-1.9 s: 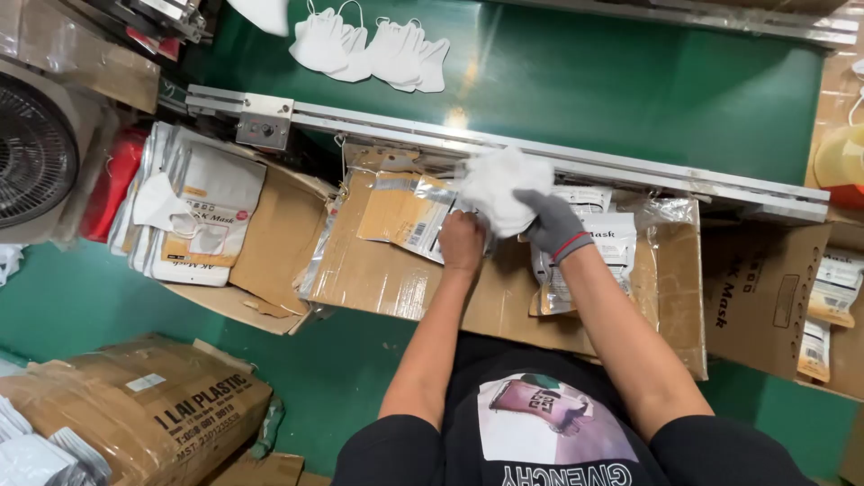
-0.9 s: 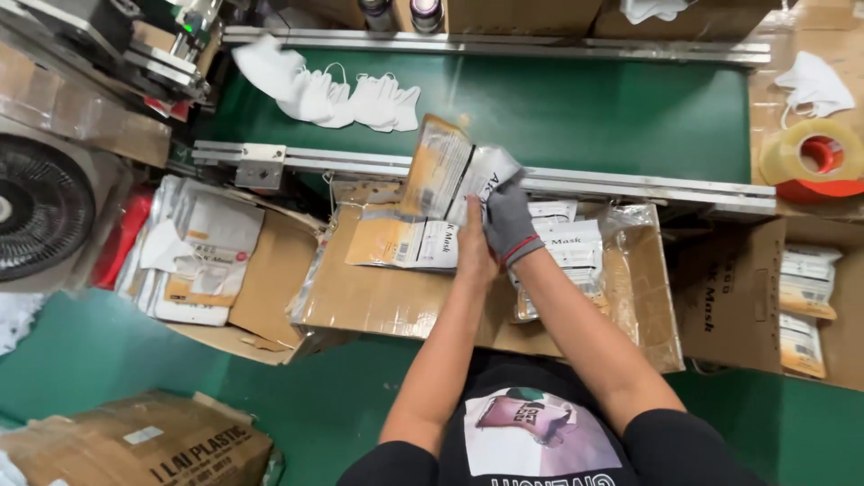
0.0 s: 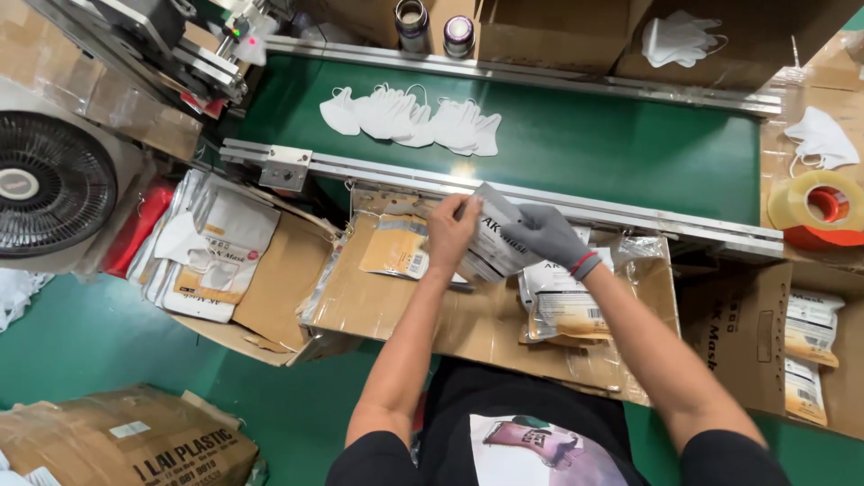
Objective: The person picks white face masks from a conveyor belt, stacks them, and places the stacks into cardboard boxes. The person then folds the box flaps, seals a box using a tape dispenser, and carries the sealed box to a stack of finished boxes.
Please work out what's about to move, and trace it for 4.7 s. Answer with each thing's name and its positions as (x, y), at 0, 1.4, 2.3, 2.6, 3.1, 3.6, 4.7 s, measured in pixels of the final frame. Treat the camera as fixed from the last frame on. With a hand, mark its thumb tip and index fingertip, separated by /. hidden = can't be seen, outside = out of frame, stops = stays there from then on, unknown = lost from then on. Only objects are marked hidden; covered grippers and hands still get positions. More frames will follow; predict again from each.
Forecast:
bunch of filled mask pouches: (564, 297) (551, 280) (781, 382) (788, 348) (757, 359) (757, 345) outside
left hand: (474, 198)/(473, 202) (535, 312)/(531, 261) (704, 269)/(713, 261) (781, 332)/(827, 317) (744, 353)/(766, 329) outside (778, 341)/(794, 336)
right hand: (504, 228)/(506, 222) (565, 245)/(555, 252) (811, 356)/(804, 356) (771, 358)/(824, 355) (728, 372)/(768, 358) (723, 378)/(765, 362) (794, 357)/(817, 352)

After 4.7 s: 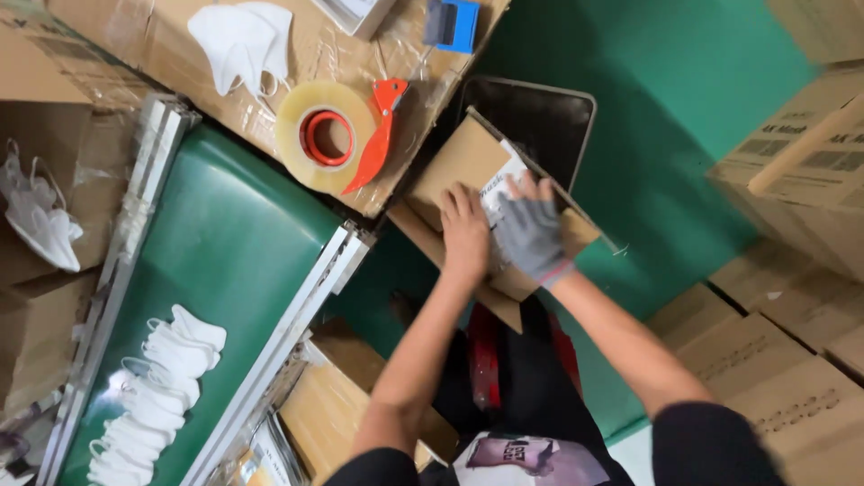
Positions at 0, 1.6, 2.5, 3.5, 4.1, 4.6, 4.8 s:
small cardboard box: (493, 216) (531, 184) (550, 164) (484, 231) stops
stack of white face masks: hidden hidden (212, 286) (214, 364) (201, 390) (210, 359) (151, 424)
left hand: (478, 214)/(479, 192) (535, 187)/(533, 144) (508, 260)/(490, 217) (238, 404)/(223, 401) (173, 474)/(170, 473) (178, 418)/(181, 417) (186, 439)/(167, 431)
right hand: (498, 221)/(501, 192) (551, 216)/(526, 209) (630, 65)/(693, 17) (205, 385)/(219, 332) (195, 428)/(162, 385) (179, 410)/(153, 386) (150, 479)/(141, 433)

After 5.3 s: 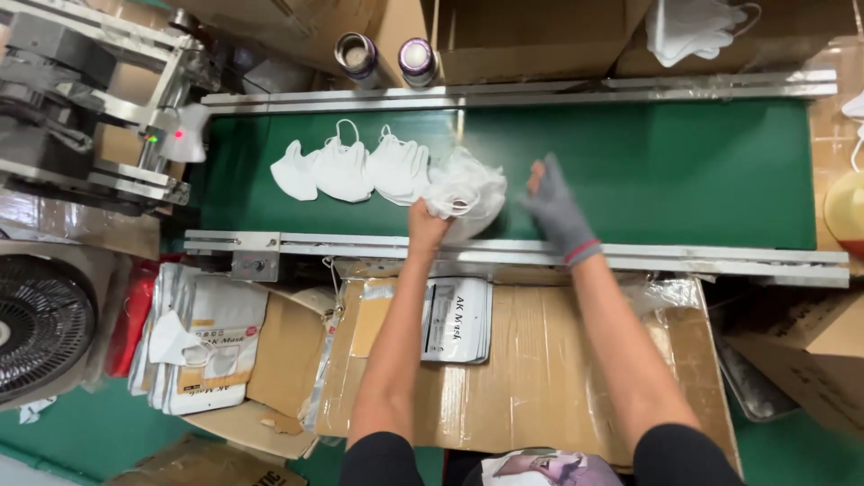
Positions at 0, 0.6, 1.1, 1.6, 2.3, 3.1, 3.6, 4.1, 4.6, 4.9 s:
stack of white face masks: (463, 192) (480, 205) (473, 211) (483, 206) (548, 230) (560, 292) (507, 337) (557, 335) hidden hidden
white and orange mask pouch: hidden hidden hidden hidden (420, 311) (415, 344) (442, 365) (567, 312) (539, 421) (514, 435)
left hand: (465, 211)/(457, 199) (480, 238)/(467, 182) (477, 238)/(466, 188) (493, 232)/(482, 174) (439, 320)/(441, 318) (423, 316)/(421, 313) (474, 360)/(471, 360) (537, 424)/(513, 410) (534, 418)/(510, 390) (511, 371)/(506, 360)
right hand: (507, 207)/(518, 167) (481, 233)/(504, 164) (486, 233)/(470, 178) (496, 216)/(491, 163) (569, 229)/(568, 207) (565, 320)/(569, 289) (525, 350)/(515, 340) (587, 353)/(573, 344) (534, 403)/(532, 375) (540, 404)/(552, 373)

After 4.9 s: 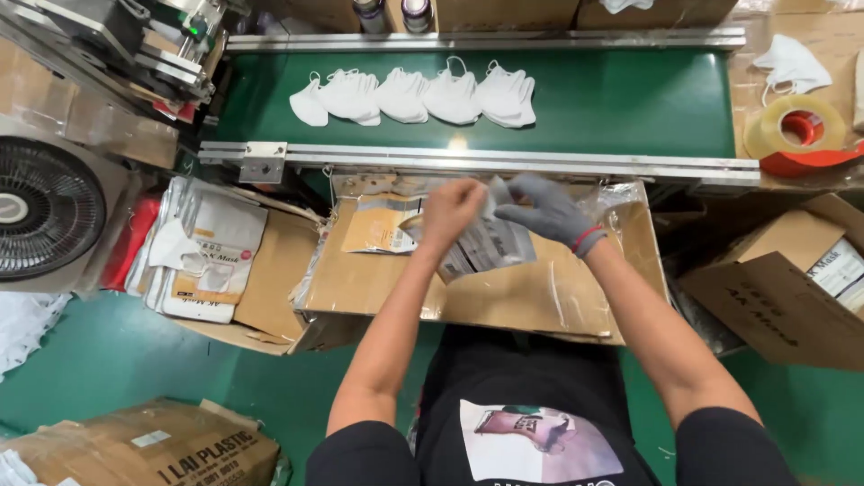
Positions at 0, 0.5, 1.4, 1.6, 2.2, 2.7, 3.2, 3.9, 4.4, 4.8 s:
white and orange mask pouch: (483, 236) (519, 235) (547, 217) stops
stack of white face masks: (505, 96) (505, 96) (543, 64) (514, 59) (451, 59) (445, 80) (486, 40) (425, 175) (431, 190) (611, 9)
yellow rubber band: hidden hidden hidden hidden hidden hidden hidden hidden (437, 119) (523, 79)
left hand: (483, 190)/(480, 188) (466, 178)/(458, 174) (490, 61)/(467, 42) (451, 69)/(450, 73) (471, 82)/(461, 79) (451, 92)/(439, 87) (455, 132)/(433, 109) (413, 207)/(413, 211) (435, 102)/(432, 104) (430, 202)/(430, 204)
right hand: (505, 213)/(516, 188) (553, 201)/(571, 205) (549, 56)/(553, 52) (515, 51)/(514, 46) (471, 64)/(473, 50) (472, 85)/(468, 57) (490, 45)/(501, 22) (434, 175)/(428, 176) (428, 178)/(431, 174) (603, 35)/(576, 21)

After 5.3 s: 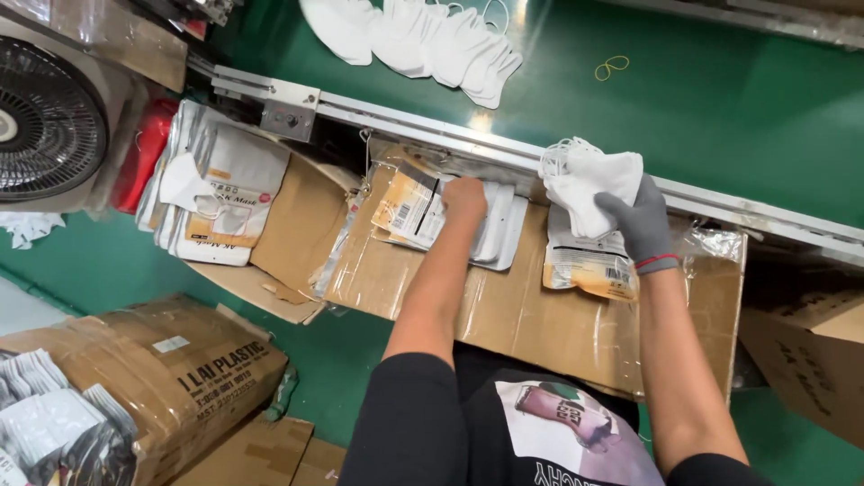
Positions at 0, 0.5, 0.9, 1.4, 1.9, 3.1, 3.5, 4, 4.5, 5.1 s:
stack of white face masks: (591, 185) (496, 234) (543, 260) hidden hidden hidden hidden hidden hidden hidden
white and orange mask pouch: (429, 209) (434, 224) (501, 228) (557, 248) (547, 291) (592, 316) stops
stack of white face masks: (479, 61) (479, 61) (479, 61) (479, 61) (479, 61) (611, 68) (608, 75) (577, 83) (609, 79) (520, 100)
left hand: (469, 207)/(469, 205) (468, 235)/(465, 237) (561, 282)/(557, 276) (561, 322)/(568, 320) (575, 315)/(565, 305) (507, 48)/(504, 50) (477, 33)/(443, 6) (538, 65)/(508, 56) (476, 66)/(461, 65) (527, 103)/(514, 80)
right hand: (599, 195)/(615, 167) (513, 240)/(508, 235) (557, 258)/(564, 264) (571, 299)/(573, 275) (579, 321)/(590, 321) (609, 55)/(619, 51) (625, 56)/(629, 42) (588, 68)/(589, 45) (623, 61)/(630, 27) (558, 98)/(561, 62)

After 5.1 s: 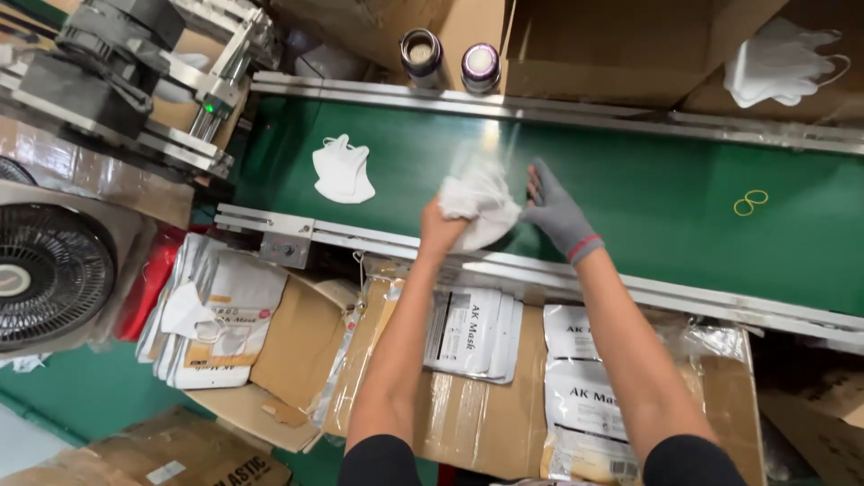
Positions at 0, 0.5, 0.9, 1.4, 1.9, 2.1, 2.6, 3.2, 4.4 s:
stack of white face masks: (479, 205) (438, 274) (463, 312) (367, 453) outside outside hidden hidden hidden
white and orange mask pouch: hidden hidden (418, 332) (401, 324) (439, 361) (476, 333) (516, 375) (505, 445) (605, 395)
left hand: (480, 218)/(467, 197) (486, 251)/(468, 201) (444, 331)/(439, 330) (439, 324)/(437, 317) (477, 350)/(474, 352) (521, 410)/(514, 402) (513, 425)/(514, 412) (491, 399)/(488, 393) (635, 440)/(618, 384)
right hand: (502, 221)/(502, 186) (492, 236)/(493, 194) (521, 262)/(533, 241) (469, 310)/(470, 288) (485, 354)/(509, 326) (531, 365)/(540, 351) (525, 396)/(523, 370) (519, 437)/(520, 413) outside

